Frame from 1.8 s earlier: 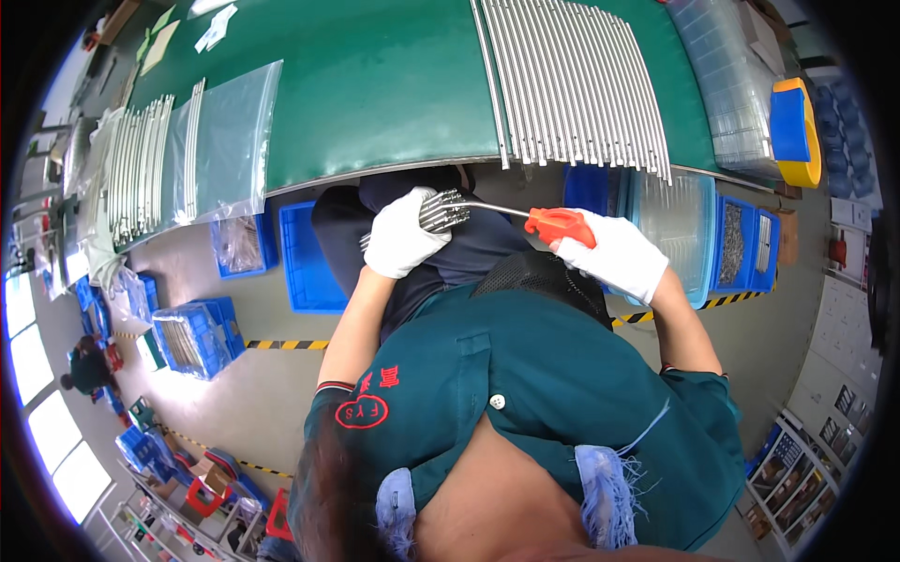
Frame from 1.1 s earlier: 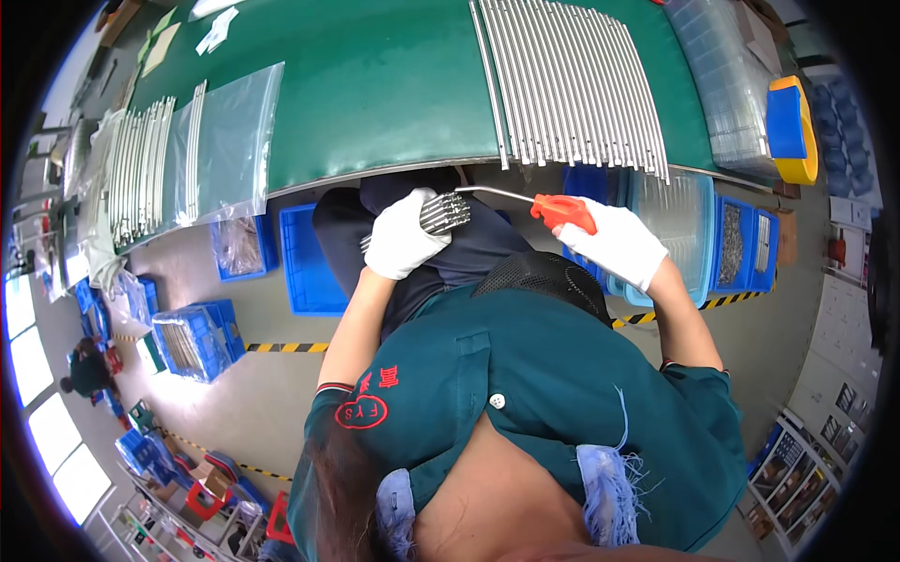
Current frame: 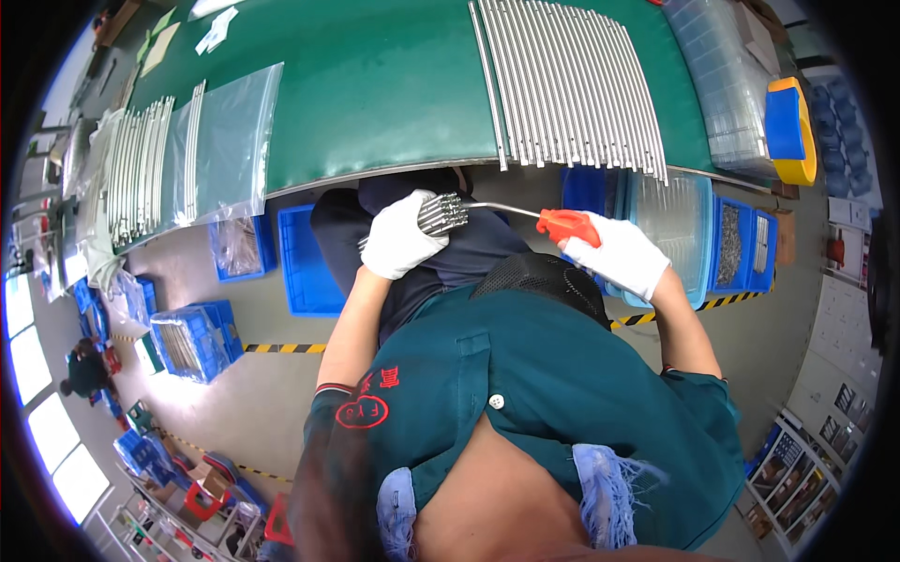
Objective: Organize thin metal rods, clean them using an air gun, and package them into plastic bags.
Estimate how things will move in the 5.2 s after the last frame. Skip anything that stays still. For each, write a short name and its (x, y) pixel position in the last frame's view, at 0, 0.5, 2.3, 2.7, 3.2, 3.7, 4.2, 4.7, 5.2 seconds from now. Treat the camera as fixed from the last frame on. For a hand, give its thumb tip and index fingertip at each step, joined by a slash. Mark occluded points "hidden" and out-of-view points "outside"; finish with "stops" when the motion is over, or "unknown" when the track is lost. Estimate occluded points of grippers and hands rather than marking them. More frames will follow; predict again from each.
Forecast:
red air gun: (565, 226) (568, 238) (569, 226) (569, 231) (639, 257) (634, 285) hidden hidden hidden
bundle of thin metal rods: (439, 214) (440, 214) (440, 212) (439, 213) (428, 210) (432, 207) (380, 231) (377, 239) (386, 256)
left hand: (442, 225)/(435, 200) (443, 229)/(436, 200) (446, 228)/(440, 203) (444, 229)/(437, 199) (437, 226)/(432, 197) (439, 216)/(431, 194) (406, 236)/(380, 213) (401, 253)/(367, 217) (414, 269)/(374, 233)
right hand: (560, 249)/(559, 228) (565, 253)/(560, 236) (563, 245)/(560, 219) (564, 248)/(561, 233) (631, 266)/(630, 264) (628, 294)/(632, 287) (512, 260)/(493, 227) (376, 266)/(362, 218) (389, 282)/(363, 234)

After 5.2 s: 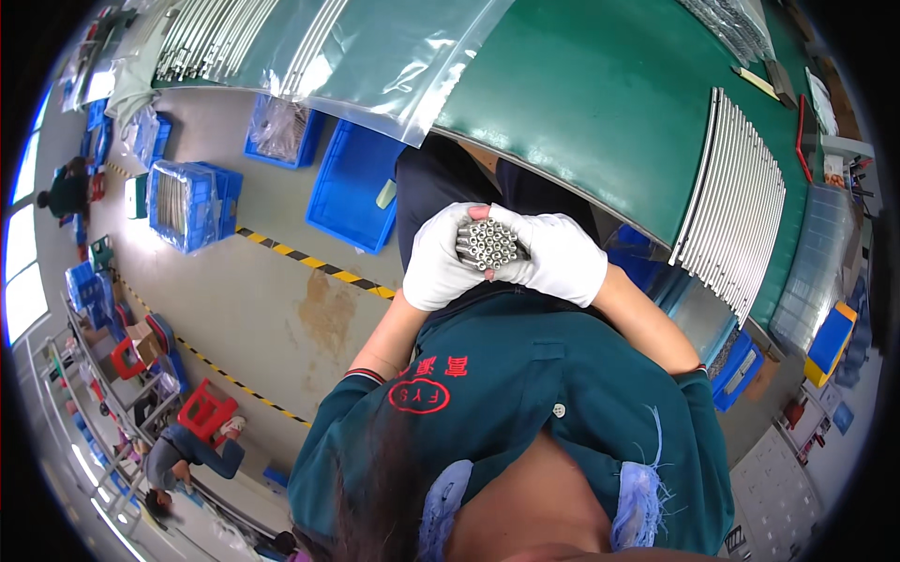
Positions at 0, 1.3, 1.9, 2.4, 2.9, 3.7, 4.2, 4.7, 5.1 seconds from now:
bundle of thin metal rods: (487, 244) (477, 255) (485, 258) (452, 218) (432, 143) (627, 51) (617, 101) (567, 149) (620, 146)
clear plastic bag: (387, 53) (387, 53) (387, 53) (387, 53) (387, 53) (387, 53) (369, 15) outside (662, 127)
left hand: (500, 268)/(483, 213) (483, 287)/(487, 237) (489, 288)/(486, 235) (469, 221)/(450, 192) (477, 196)/(478, 95) (698, 60)/(660, 24) (462, 22)/(428, 18) outside (631, 219)/(654, 184)
right hand: (484, 277)/(477, 211) (480, 291)/(466, 220) (489, 294)/(472, 224) (481, 275)/(476, 193) (491, 272)/(509, 146) (573, 111)/(583, 72) (610, 133)/(584, 111) (568, 229)/(539, 184) (639, 218)/(610, 203)

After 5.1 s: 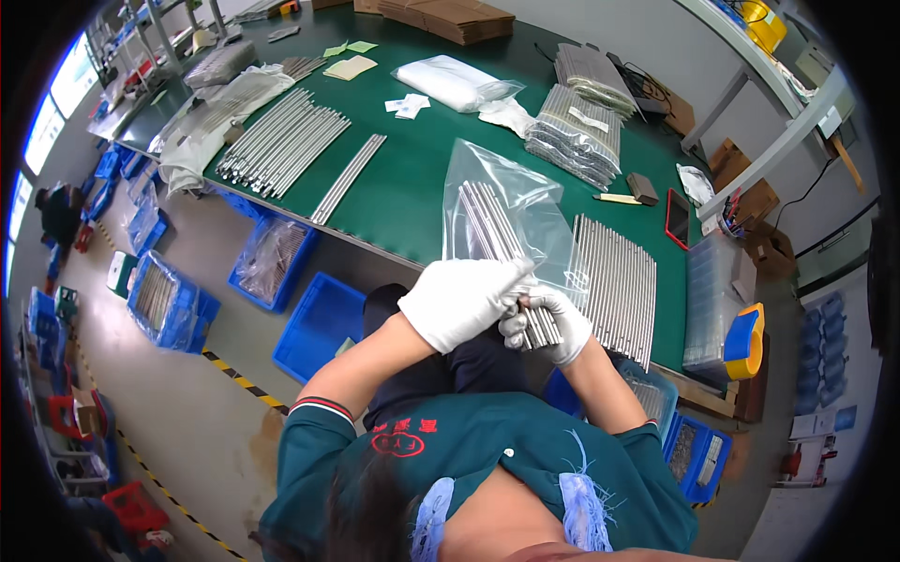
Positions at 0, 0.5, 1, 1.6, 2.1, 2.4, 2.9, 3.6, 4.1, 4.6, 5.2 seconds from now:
bundle of thin metal rods: (508, 260) (478, 228) (471, 216) (441, 195) stops
bundle of thin metal rods: (615, 288) (615, 288) (615, 288) (604, 293) (577, 283) (558, 290) (552, 309) (561, 301) (608, 278) (569, 209) (571, 217)
clear plastic bag: (506, 225) (491, 227) (489, 230) (439, 217) stops
left hand: (517, 295)/(529, 274) (526, 305)/(543, 284) (470, 281)/(490, 308) (306, 233)/(307, 227) (533, 252)/(542, 223) (564, 233)/(564, 211) (570, 245)/(566, 226) (521, 314)/(554, 304) (604, 284)/(631, 248) (603, 239)/(595, 189) (586, 244)/(584, 206)
right hand: (526, 299)/(507, 295) (477, 239)/(480, 228) (495, 278)/(504, 244) (607, 340)/(614, 297) (579, 288)/(581, 239) (586, 256)/(590, 221) (570, 252)/(580, 232) (603, 341)/(587, 304) (606, 262)/(579, 210) (510, 265)/(520, 228) (559, 225)/(599, 167)

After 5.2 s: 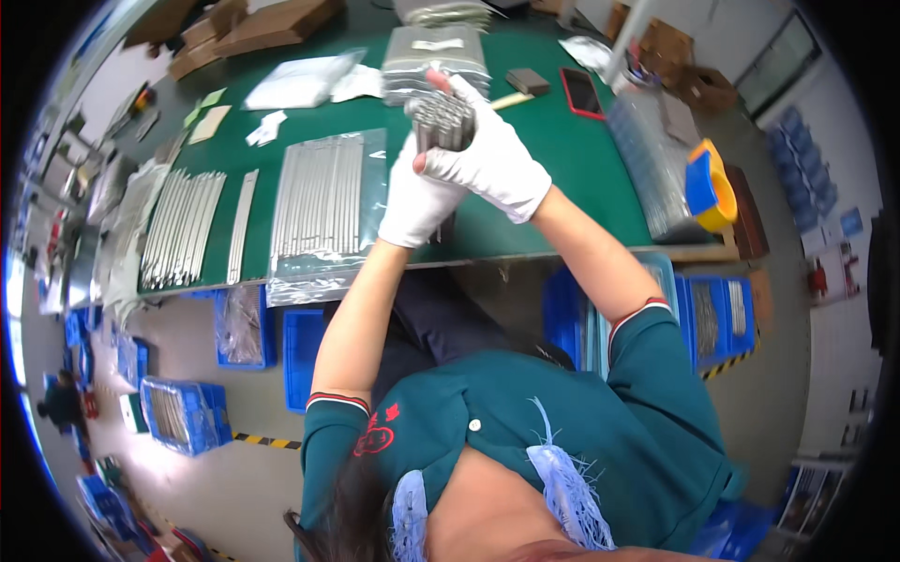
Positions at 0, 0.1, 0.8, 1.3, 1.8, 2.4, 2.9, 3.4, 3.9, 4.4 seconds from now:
red air gun: hidden hidden (604, 379) (641, 339) (555, 324) (542, 306) (543, 323) (551, 313) (548, 332) (554, 326)
bundle of thin metal rods: (442, 148) (428, 163) (370, 186) (416, 321) (434, 309) stops
left hand: (473, 165)/(451, 130) (462, 157)/(438, 136) (391, 166)/(372, 137) (423, 327)/(427, 313) (432, 320)/(434, 301) (427, 327)/(435, 307) (430, 326)/(435, 306) (428, 329)/(435, 307) (428, 328)/(437, 308) (433, 318)/(425, 298)
right hand: (419, 166)/(439, 85) (492, 186)/(494, 123) (598, 383)/(614, 379) (629, 342)/(638, 326) (557, 324)/(555, 304) (543, 313)/(537, 303) (545, 320)/(538, 312) (549, 322)/(542, 308) (548, 331)/(542, 317) (551, 334)/(545, 320)

